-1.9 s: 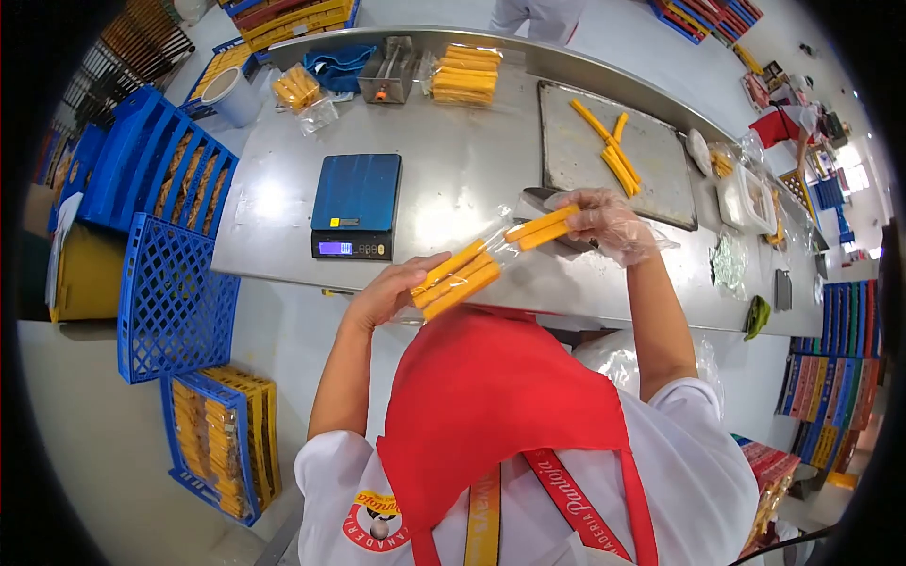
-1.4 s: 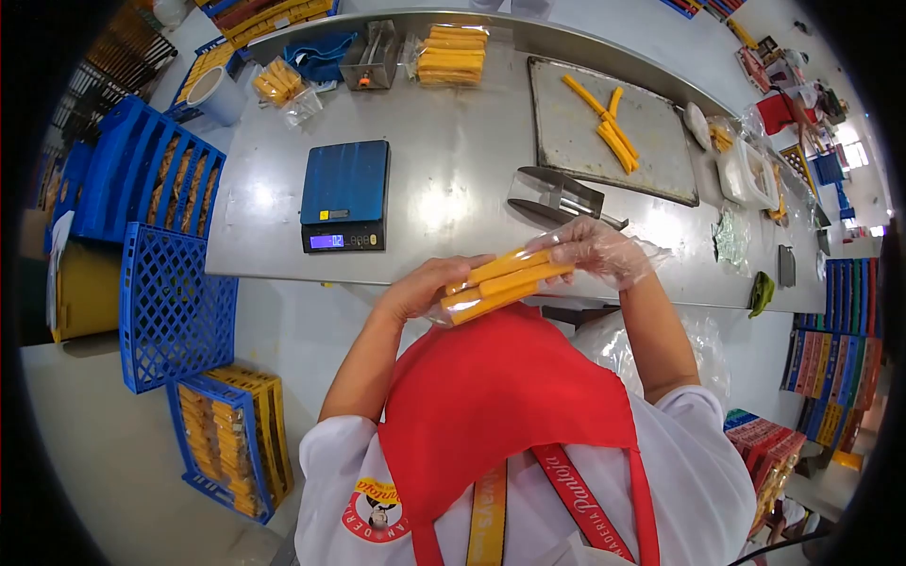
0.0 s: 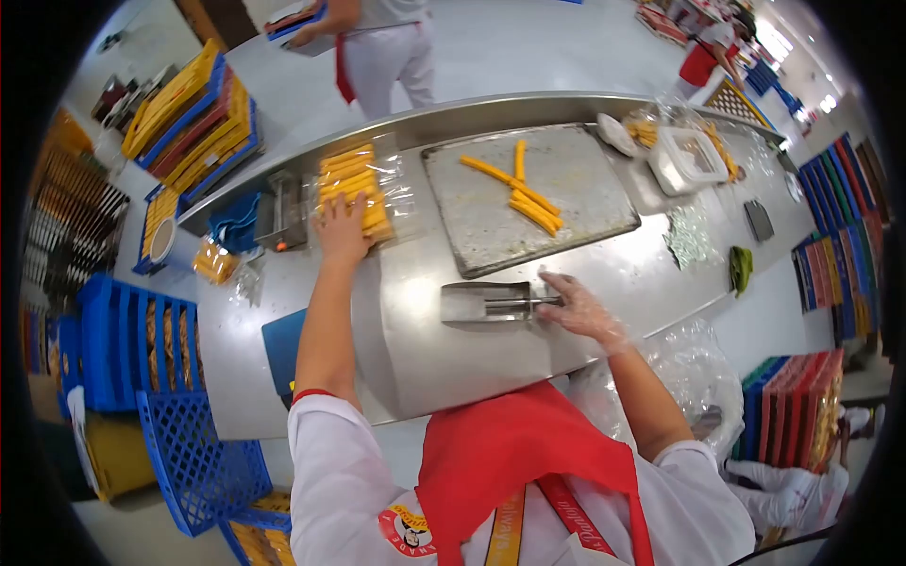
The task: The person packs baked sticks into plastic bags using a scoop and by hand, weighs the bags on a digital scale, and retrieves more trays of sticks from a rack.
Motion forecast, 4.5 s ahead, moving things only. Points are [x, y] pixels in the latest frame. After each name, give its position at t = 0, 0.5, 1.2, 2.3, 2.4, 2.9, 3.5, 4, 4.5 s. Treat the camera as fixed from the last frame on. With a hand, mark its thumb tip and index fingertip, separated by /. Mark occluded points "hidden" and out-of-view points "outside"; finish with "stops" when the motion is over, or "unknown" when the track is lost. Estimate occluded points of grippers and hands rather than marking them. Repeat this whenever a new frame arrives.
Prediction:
metal scoop: [488, 301] [443, 292] [436, 319] [441, 318] [442, 320] [449, 324] stops
pair of baked sticks: [501, 166] [501, 166] [501, 166] [518, 159] [523, 168] [489, 320] stops
single baked stick: [535, 208] [535, 208] [535, 208] [535, 208] [535, 208] [535, 208] [535, 208] [530, 220] [516, 294]
left hand: [371, 242]/[361, 193] [472, 304]/[425, 275] [453, 349]/[436, 315] [454, 346]/[432, 317] [452, 348]/[430, 321] [469, 346]/[459, 321] stops
right hand: [544, 306]/[549, 274] [549, 237]/[553, 227] [545, 204]/[542, 208] [523, 179]/[533, 176] [531, 185]/[538, 177] [502, 307]/[505, 313] [526, 262]/[528, 255] [551, 233]/[553, 226] [545, 279]/[540, 282]

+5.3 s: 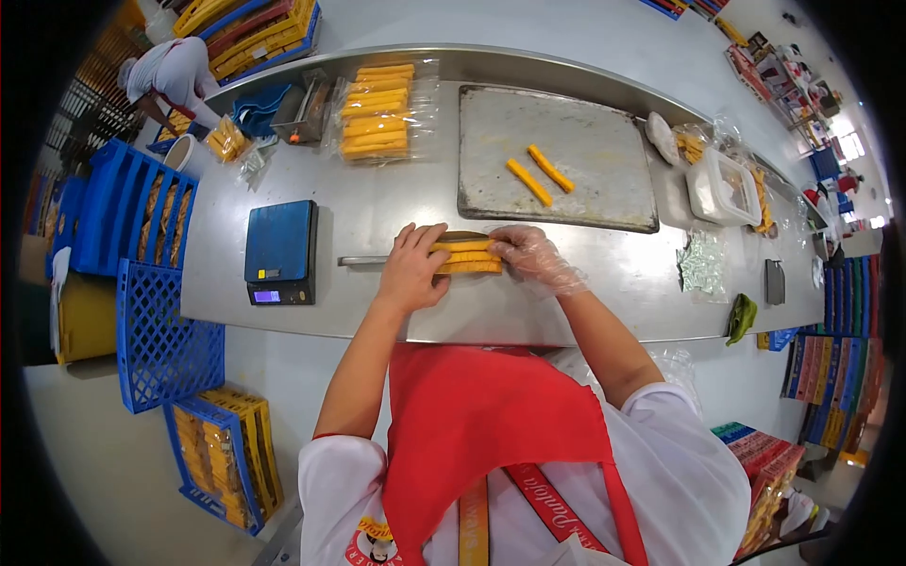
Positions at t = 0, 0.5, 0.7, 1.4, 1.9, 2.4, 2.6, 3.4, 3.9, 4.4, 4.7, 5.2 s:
metal scoop: [436, 252] [438, 254] [435, 256] [497, 232] [476, 238] stops
pair of baked sticks: [471, 263] [469, 264] [466, 264] [498, 219] stops
pair of baked sticks: [541, 175] [531, 178] [529, 178] [595, 251] stops
metal tray full of baked sticks: hidden hidden hidden hidden hidden hidden [496, 488] [517, 443] [526, 472] [561, 504] [619, 485] [624, 317]
handful of baked sticks: hidden hidden hidden hidden hidden hidden hidden [556, 435] [552, 445] [586, 470] [628, 444] [578, 289]
handful of baked sticks: hidden hidden hidden hidden hidden hidden hidden [478, 463] [478, 511] [499, 556] [567, 561] [665, 423]
left hand: [444, 279]/[446, 259] [450, 278]/[450, 257] [451, 278]/[451, 256] [536, 287]/[544, 232] [555, 440]/[585, 440] [480, 410]/[500, 406] [471, 405]/[488, 395] [473, 387]/[493, 381] [482, 400]/[507, 398] [496, 405]/[524, 406] [510, 412]/[540, 409] [440, 412]/[465, 395]
right hand: [497, 244]/[496, 238] [552, 185]/[556, 178] [546, 203]/[556, 184] [616, 388]/[634, 382] [523, 500]/[519, 498] [510, 487]/[513, 485] [500, 494]/[504, 491] [487, 435]/[491, 432] [465, 480]/[469, 481] [482, 518]/[488, 516] [541, 524]/[543, 526] [612, 425]/[621, 410]

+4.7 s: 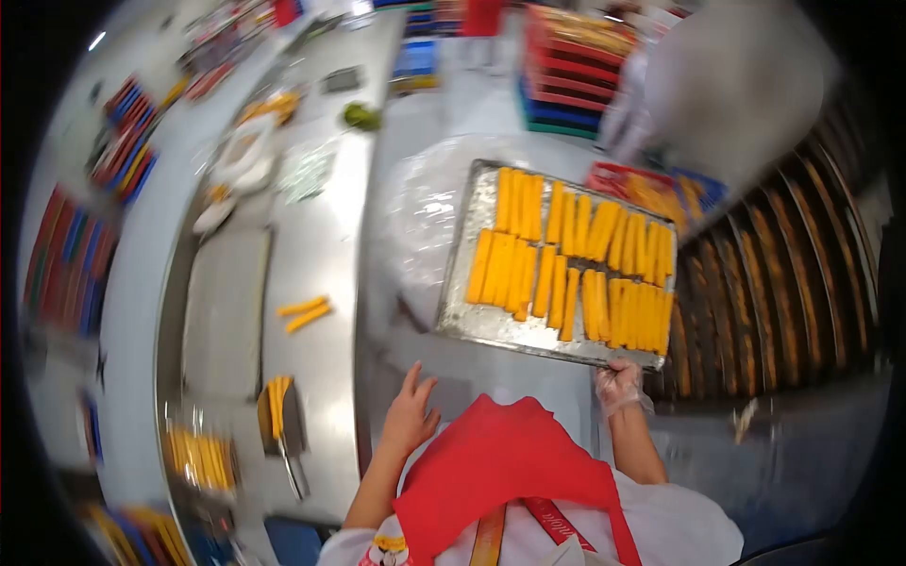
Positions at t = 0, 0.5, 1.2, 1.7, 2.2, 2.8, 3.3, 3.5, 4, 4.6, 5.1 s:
metal scoop: [282, 420] [282, 420] [282, 420] [282, 420] [287, 449] [296, 441] [299, 437] [300, 435] [298, 414] [291, 415] [290, 413]
pair of baked sticks: [278, 402] [278, 402] [278, 402] [278, 402] [302, 424] [315, 418] hidden hidden hidden hidden hidden
single baked stick: hidden hidden [267, 436] [267, 436] [272, 428] [278, 419] hidden hidden hidden hidden hidden
metal tray full of baked sticks: [562, 266] [341, 290] [248, 321] [240, 321] stops
handful of baked sticks: [493, 269] [270, 354] [217, 385] [210, 385] [210, 385] [208, 381] [222, 393] [225, 387] [284, 382] [280, 393] [280, 391]
handful of baked sticks: [655, 320] [446, 235] [273, 247] [264, 250] [264, 250] [264, 250] [264, 250] [264, 250] [264, 250] [264, 250] [258, 246]
left hand: [436, 408]/[433, 378] [402, 485]/[382, 461] [319, 509]/[298, 501] [292, 473]/[251, 472] [305, 449]/[253, 446] [312, 441]/[259, 436] [314, 441]/[264, 431] [315, 441]/[265, 427] [314, 421]/[263, 401] [308, 417]/[259, 401] [307, 416]/[260, 401]
right hand: [608, 356]/[613, 352] [453, 298]/[443, 286] [286, 276]/[286, 274] [283, 277]/[291, 277] [257, 336]/[258, 332] [225, 391]/[230, 378] [249, 394]/[244, 385] [257, 390]/[254, 381] [316, 379]/[290, 373] [287, 261]/[283, 248] [271, 245]/[261, 231]

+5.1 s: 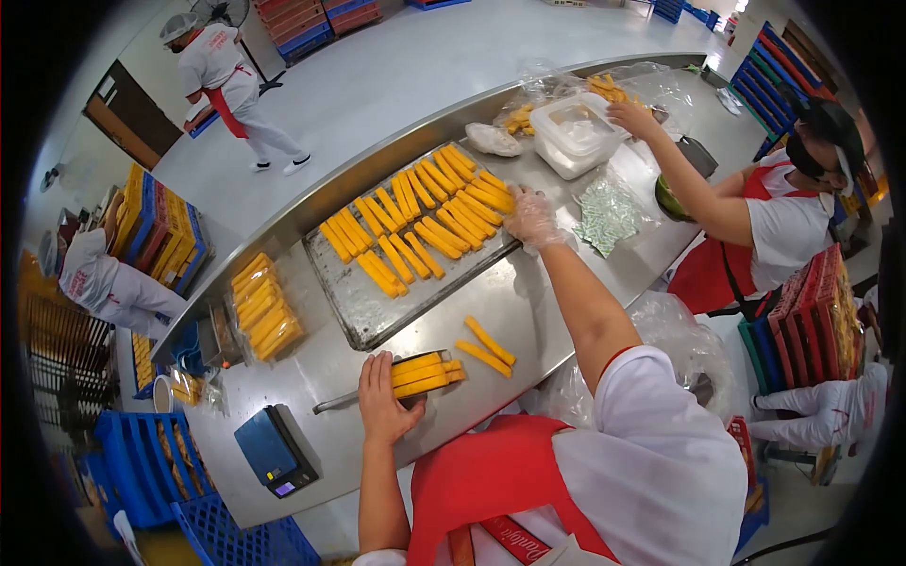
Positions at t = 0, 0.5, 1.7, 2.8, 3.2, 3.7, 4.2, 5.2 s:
metal scoop: [403, 379] [398, 380] [408, 370] [422, 361] [412, 362] stops
handful of baked sticks: [493, 192] [444, 325] [427, 361] [427, 358] [416, 357] stops
clear plastic bag: hidden hidden hidden hidden hidden [651, 430] [660, 419] [359, 473]
left hand: [419, 400]/[389, 357] [417, 398]/[383, 355] [425, 387]/[391, 350] [425, 387]/[395, 344] [547, 384]/[544, 329] [613, 423]/[630, 412] [647, 403]/[644, 402] [329, 476]/[317, 464]
right hand: [509, 211]/[509, 187] [479, 335]/[463, 310] [566, 315]/[564, 309] [630, 271]/[624, 276] [676, 388]/[675, 384] [680, 447]/[677, 448] [677, 430]/[678, 426] [400, 474]/[405, 463]

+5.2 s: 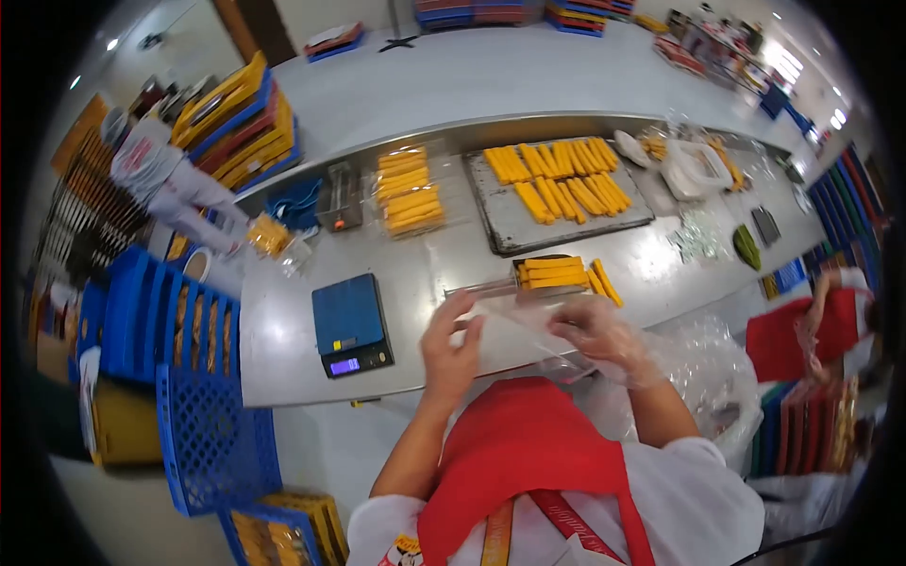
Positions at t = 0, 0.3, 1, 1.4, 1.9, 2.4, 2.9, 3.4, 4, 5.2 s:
metal scoop: [532, 277] [532, 277] [532, 277] [532, 277] [532, 277] [532, 277] [532, 277] [532, 277] [532, 277] [550, 291]
clear plastic bag: [517, 323] [510, 356] [580, 499] [562, 506] [531, 496] [534, 504] [534, 500] [548, 504] [534, 497] [436, 290]
left hand: [483, 318]/[476, 302] [461, 347]/[460, 332] [560, 492]/[553, 487] [537, 500]/[528, 505] [507, 487]/[511, 486] [522, 498]/[533, 478] [523, 495]/[528, 478] [524, 513]/[543, 492] [518, 504]/[537, 486] [439, 300]/[450, 263]
right hand: [559, 331]/[560, 327] [558, 379]/[556, 372] [603, 522]/[600, 514] [593, 516]/[587, 501] [643, 518]/[641, 507] [550, 537]/[537, 515] [546, 538]/[543, 527] [553, 528]/[550, 519] [540, 508]/[547, 497] [548, 305]/[539, 316]

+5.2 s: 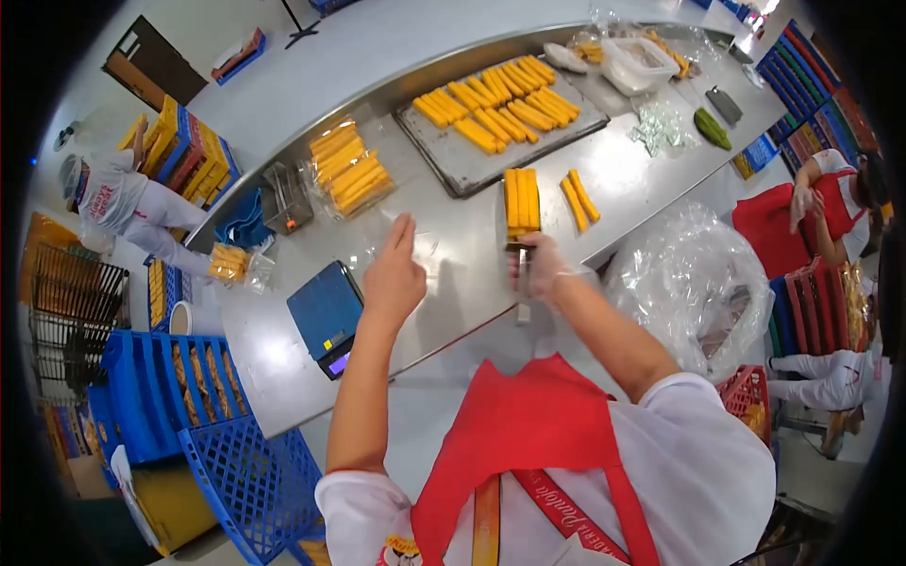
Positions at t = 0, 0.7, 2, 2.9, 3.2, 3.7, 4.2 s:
metal scoop: [522, 219] [567, 243] [521, 250] [473, 217] stops
pair of baked sticks: [579, 200] [579, 200] [579, 200] [577, 198] [576, 197] [574, 193] [545, 184]
handful of baked sticks: [522, 200] [576, 226] hidden hidden hidden hidden hidden
clear plastic bag: [402, 255] [495, 220] [472, 249] [308, 303] stops
left hand: [408, 265]/[407, 222] [522, 232]/[532, 198] [455, 258]/[463, 232] [307, 321]/[252, 307] [304, 363]/[252, 366] [303, 363]/[252, 364] [300, 371]/[251, 369]
right hand: [524, 235]/[519, 248] [601, 251]/[606, 258] [580, 249]/[585, 249] [539, 195]/[550, 187] [584, 199]/[592, 194] [575, 208]/[583, 195] [556, 209]/[561, 194]

